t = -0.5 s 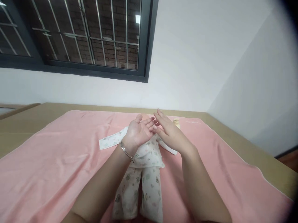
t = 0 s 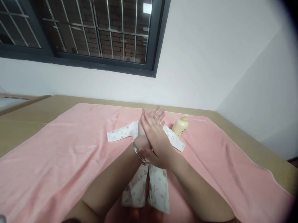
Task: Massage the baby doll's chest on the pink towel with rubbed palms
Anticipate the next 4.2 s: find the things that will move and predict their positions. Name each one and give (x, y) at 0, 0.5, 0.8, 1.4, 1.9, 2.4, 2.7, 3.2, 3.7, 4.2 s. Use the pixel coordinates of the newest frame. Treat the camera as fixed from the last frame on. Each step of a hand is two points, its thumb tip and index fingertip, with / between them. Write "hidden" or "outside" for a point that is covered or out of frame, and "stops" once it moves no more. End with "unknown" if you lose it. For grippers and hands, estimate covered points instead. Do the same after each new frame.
right hand: (136, 148)/(140, 115) (131, 153)/(144, 113) (147, 136)/(151, 110) (159, 143)/(157, 111) (159, 139)/(143, 117) (151, 124)/(147, 121) (144, 131)/(140, 124) (145, 133)/(145, 124) (143, 133)/(141, 127) (151, 126)/(154, 123)

